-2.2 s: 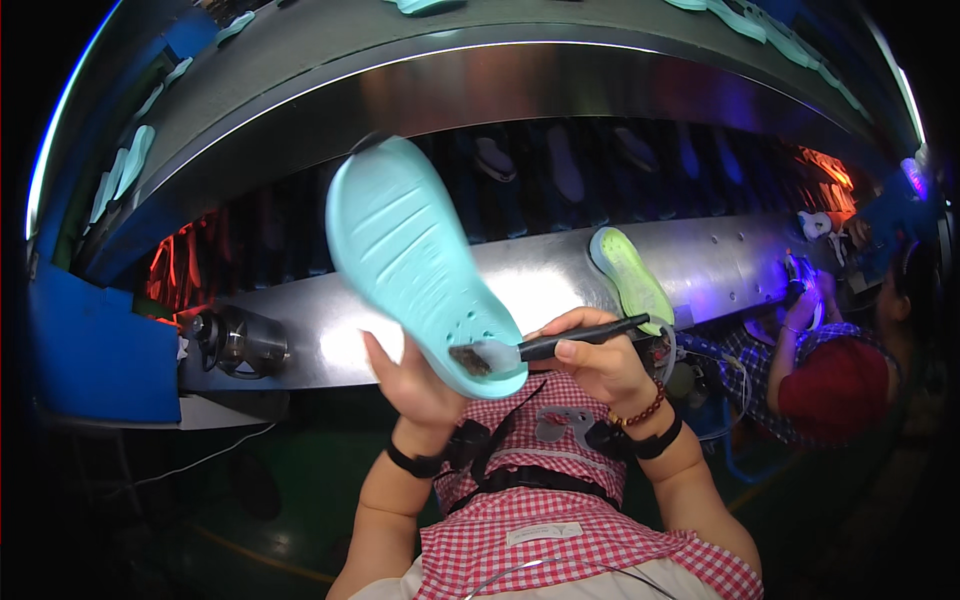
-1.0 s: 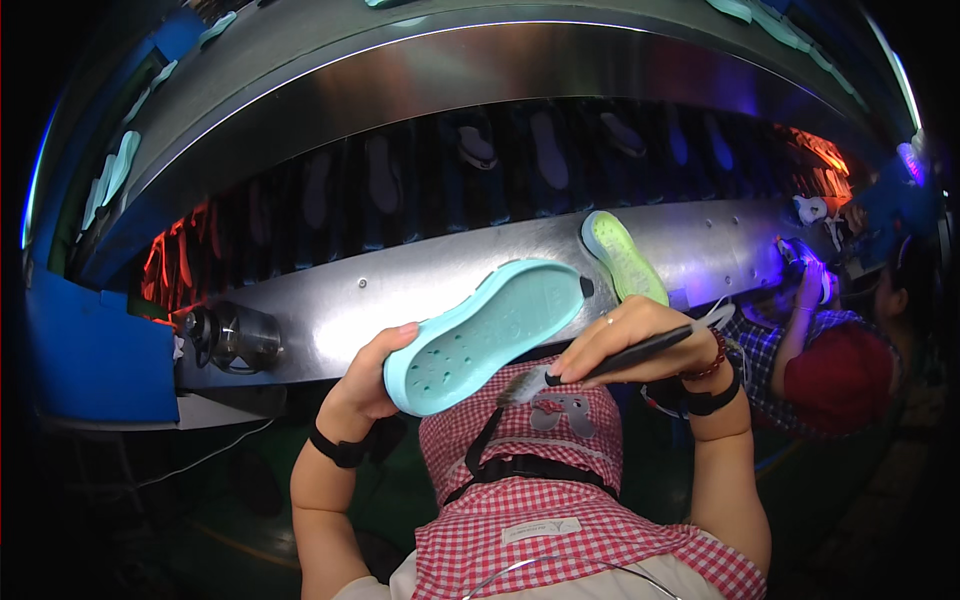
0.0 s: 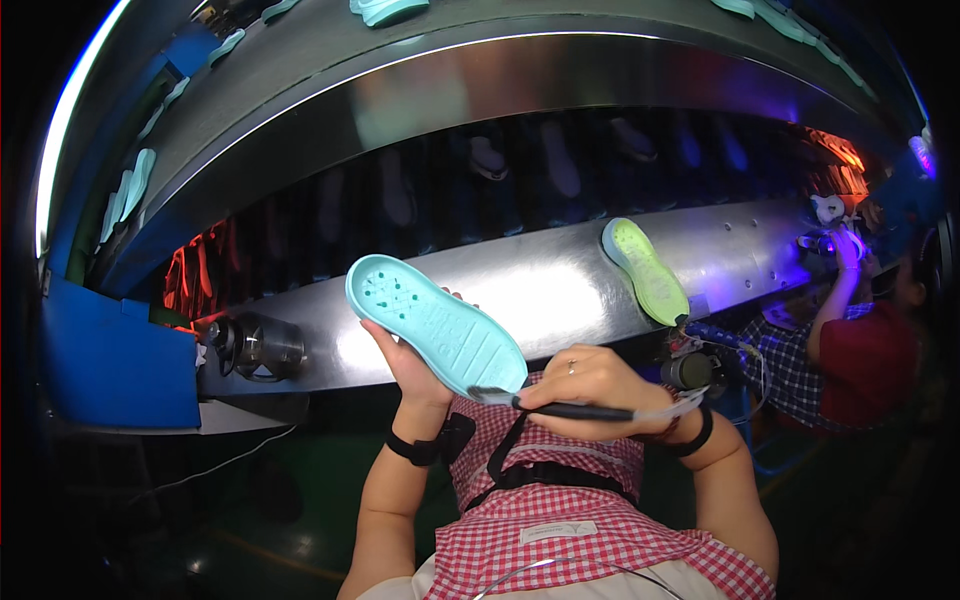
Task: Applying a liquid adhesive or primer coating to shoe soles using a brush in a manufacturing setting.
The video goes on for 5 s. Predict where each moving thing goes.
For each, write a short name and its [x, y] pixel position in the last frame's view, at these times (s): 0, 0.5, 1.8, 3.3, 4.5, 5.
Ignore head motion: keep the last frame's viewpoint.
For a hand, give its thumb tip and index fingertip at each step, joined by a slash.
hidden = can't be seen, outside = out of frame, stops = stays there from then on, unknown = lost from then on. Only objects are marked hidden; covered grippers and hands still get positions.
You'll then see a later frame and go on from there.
black-handled glue brush: [552, 406] [559, 351] [564, 358] [593, 352] [542, 340] [611, 315]
turquoise shoe sole: [437, 327] [420, 322] [426, 253] [502, 336] [480, 300] [155, 157]
left hand: [362, 321]/[432, 282] [330, 331]/[397, 263] [373, 306]/[435, 254] [458, 331]/[484, 333] [444, 313]/[477, 297] [133, 230]/[165, 176]
right hand: [538, 410]/[528, 396] [545, 377]/[531, 356] [542, 378]/[528, 357] [600, 370]/[574, 362] [526, 339]/[520, 320] [625, 316]/[612, 304]

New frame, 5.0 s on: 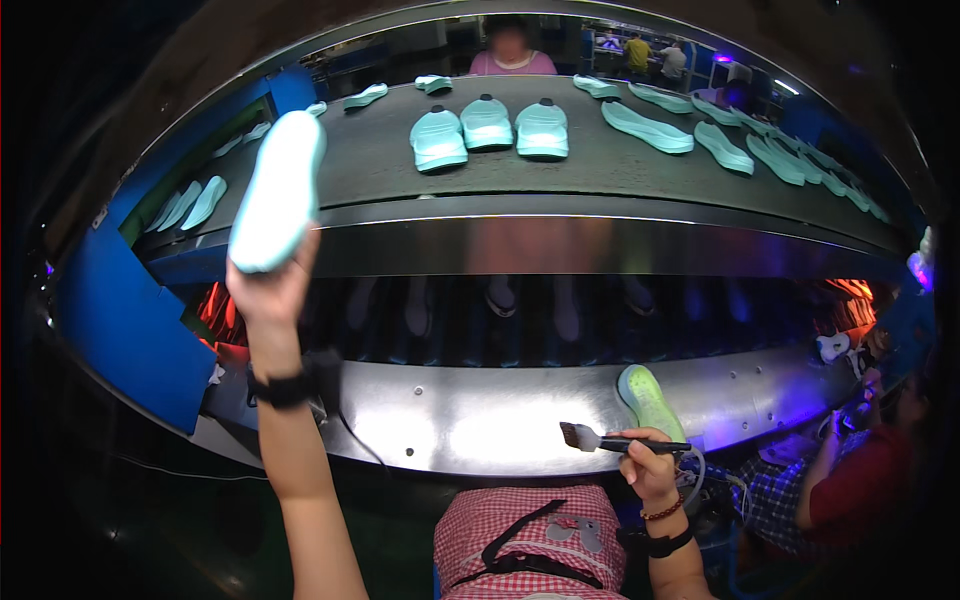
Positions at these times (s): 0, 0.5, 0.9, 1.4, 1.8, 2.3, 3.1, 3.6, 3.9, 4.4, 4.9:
black-handled glue brush: [622, 442] [626, 437] [640, 439] [621, 433] [576, 429] [552, 440] [575, 449] [570, 433] [588, 432] [593, 472] [583, 466]
turquoise shoe sole: [279, 192] [257, 189] stops
turquoise shoe sole: [437, 139] [437, 139] [395, 201] [484, 420] [532, 451] [518, 440] [513, 431] [507, 434] [510, 415] [469, 402] [472, 397]
left hand: [243, 244]/[285, 216] [441, 178]/[417, 148] [358, 204]/[357, 197] [439, 405]/[499, 408] [478, 417]/[545, 419] [475, 413]/[524, 407] [459, 405]/[520, 395] [454, 407]/[513, 397] [457, 389]/[516, 378] [404, 395]/[475, 361] [402, 391]/[478, 357]
right hand: [634, 445]/[625, 434] [626, 443]/[622, 427] [636, 445]/[636, 429] [621, 437]/[616, 422] [576, 432]/[570, 420] [533, 443]/[531, 426] [548, 462]/[541, 445] [558, 441]/[553, 427] [571, 440]/[565, 428] [573, 482]/[565, 464] [571, 482]/[563, 465]

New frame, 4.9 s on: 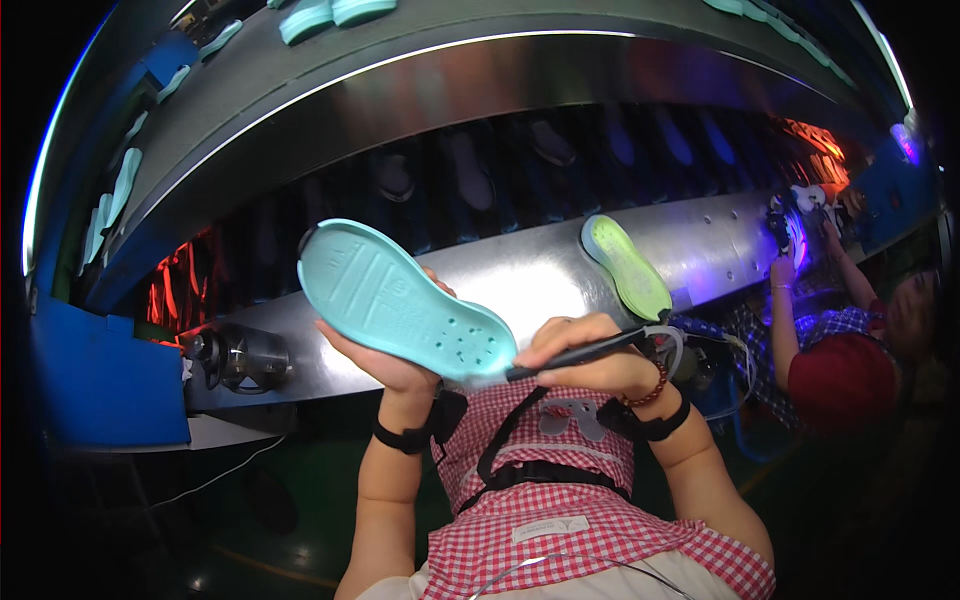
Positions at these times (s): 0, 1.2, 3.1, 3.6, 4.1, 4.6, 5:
black-handled glue brush: [552, 360] [581, 357] [555, 356] [535, 365] [536, 358] [558, 417] [553, 396]
turquoise shoe sole: [402, 303] [516, 347] [401, 326] [415, 274] [404, 271] [432, 267] [508, 336]
left hand: [316, 326]/[389, 256] [468, 336]/[502, 337] [299, 340]/[377, 269] [367, 335]/[417, 280] [352, 332]/[409, 273] [365, 313]/[430, 274] [451, 338]/[487, 330]
right hand: [542, 383]/[528, 364] [576, 383]/[556, 371] [546, 388]/[530, 372] [523, 387]/[512, 366] [518, 386]/[504, 365] [535, 444]/[525, 428] [553, 415]/[529, 410]

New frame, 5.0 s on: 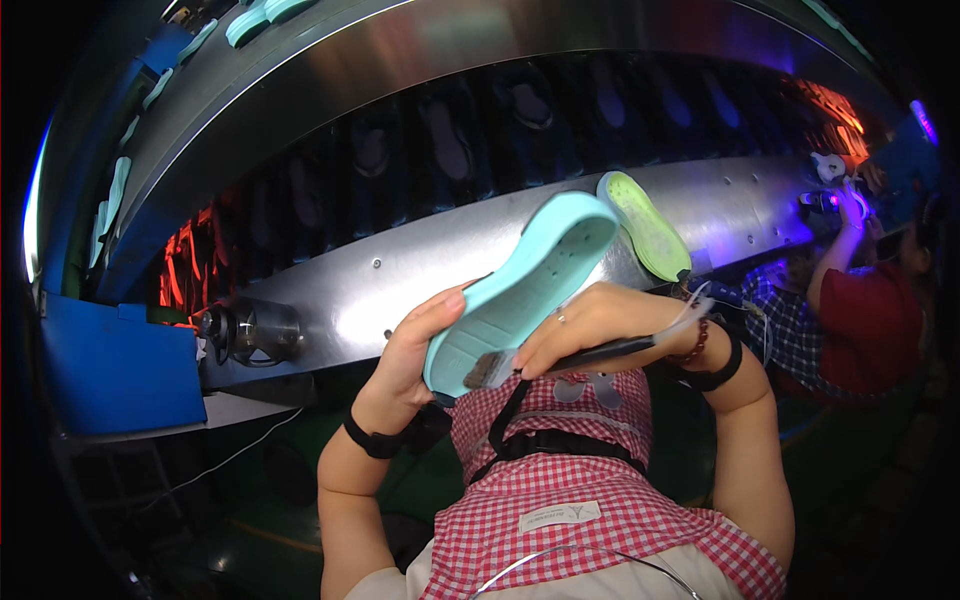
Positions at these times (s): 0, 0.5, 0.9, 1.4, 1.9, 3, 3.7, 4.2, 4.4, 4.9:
black-handled glue brush: [567, 357] [598, 341] [583, 309] [577, 340] [585, 313] [534, 266] [543, 340] [572, 284] [577, 276] [577, 271]
turquoise shoe sole: [519, 292] [503, 317] [484, 306] [505, 310] [492, 311] [489, 283] [429, 271] [120, 163] stops
turquoise shoe sole: [290, 7] [290, 7] [290, 7] [290, 7] [290, 7] [290, 7] [290, 7] [290, 7] [290, 7] [259, 18]
left hand: [458, 296]/[497, 287] [462, 314]/[491, 305] [444, 311]/[469, 293] [462, 306]/[482, 290] [440, 306]/[470, 293] [455, 300]/[477, 275] [368, 307]/[398, 262] [108, 199]/[135, 174] [165, 81]/[164, 82] [238, 60]/[229, 46]
right hand: [568, 378]/[541, 372] [592, 356]/[564, 356] [589, 324]/[564, 320] [574, 354]/[549, 351] [595, 332]/[563, 330] [522, 280]/[523, 249] [587, 318]/[543, 327] [627, 272]/[593, 268] [626, 267]/[593, 260] [619, 267]/[590, 261]

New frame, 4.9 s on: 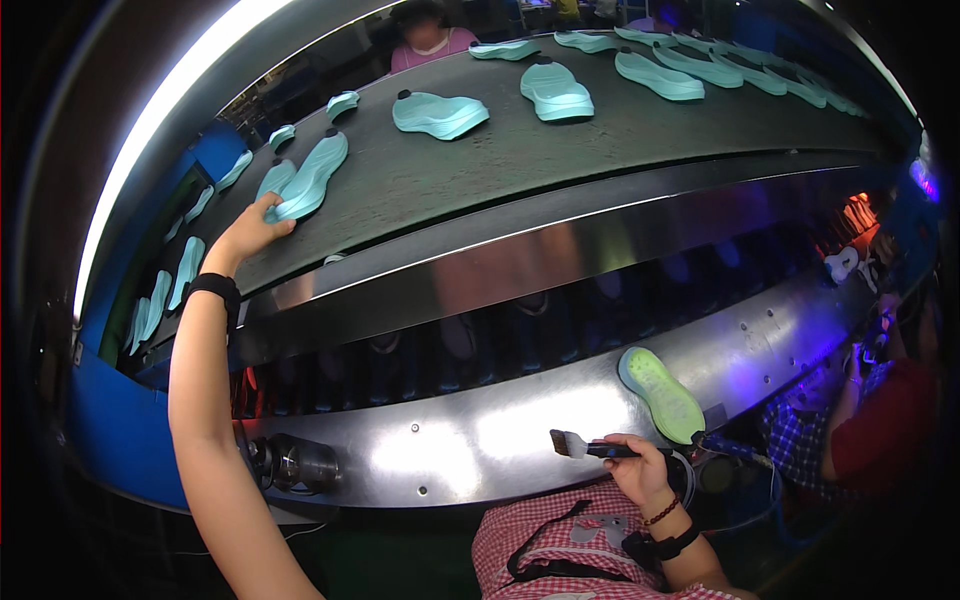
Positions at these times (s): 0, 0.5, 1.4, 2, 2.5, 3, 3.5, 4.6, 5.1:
black-handled glue brush: [597, 447] [640, 424] [641, 423] [577, 477] [539, 452] [554, 507] [550, 471] [554, 476] [571, 511]
turquoise shoe sole: [274, 180] [274, 180] [381, 420] [501, 462] [519, 482] [487, 460] [517, 471] [513, 466] [509, 466]
turquoise shoe sole: [310, 177] [430, 127] [487, 133] stops
left hand: [292, 225]/[283, 202] [408, 157]/[404, 147] [353, 449]/[434, 440] [456, 464]/[506, 445] [450, 476]/[513, 458] [420, 462]/[471, 441] [446, 466]/[503, 446] [444, 467]/[498, 443] [443, 472]/[505, 451]
right hand: [634, 441]/[609, 437] [679, 427]/[652, 419] [634, 427]/[630, 412] [563, 489]/[551, 474] [534, 455]/[527, 443] [540, 525]/[531, 514] [536, 485]/[525, 472] [540, 495]/[529, 480] [561, 533]/[545, 522]

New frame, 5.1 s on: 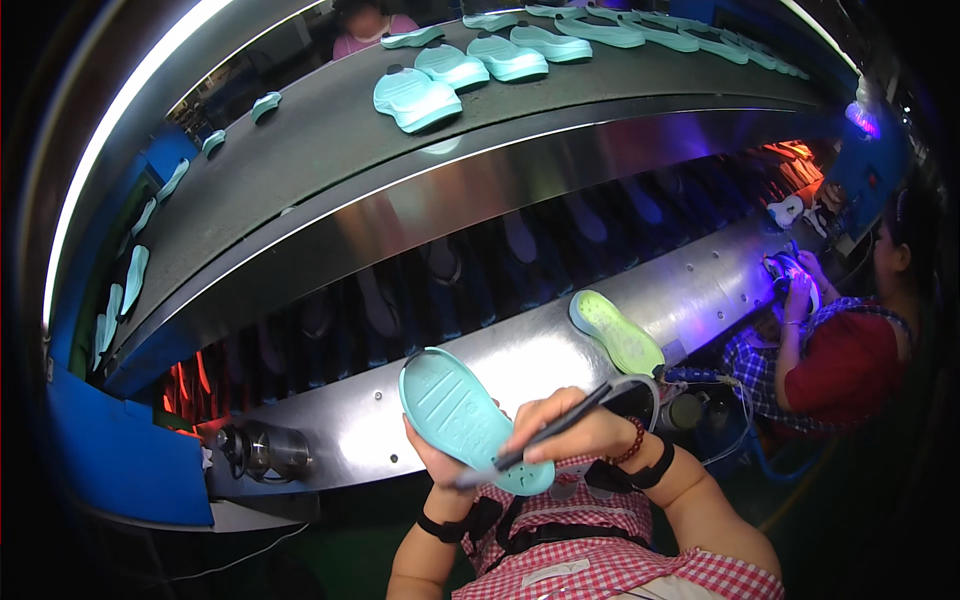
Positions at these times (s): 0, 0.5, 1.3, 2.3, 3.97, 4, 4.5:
black-handled glue brush: [537, 435] [528, 414] [527, 418] [537, 444] [568, 449] [571, 452] [576, 421]
turquoise shoe sole: [473, 421] [477, 421] [465, 418] [406, 412] [519, 423] [514, 426] [486, 421]
left hand: [403, 418]/[462, 387] [405, 412]/[461, 381] [389, 417]/[450, 382] [335, 433]/[389, 372] [462, 423]/[499, 422] [459, 425]/[497, 424] [395, 438]/[444, 428]
right hand: [530, 461]/[512, 450] [516, 436]/[501, 421] [516, 437]/[505, 415] [533, 461]/[516, 443] [573, 467]/[555, 460] [575, 468]/[556, 461] [579, 439]/[560, 427]

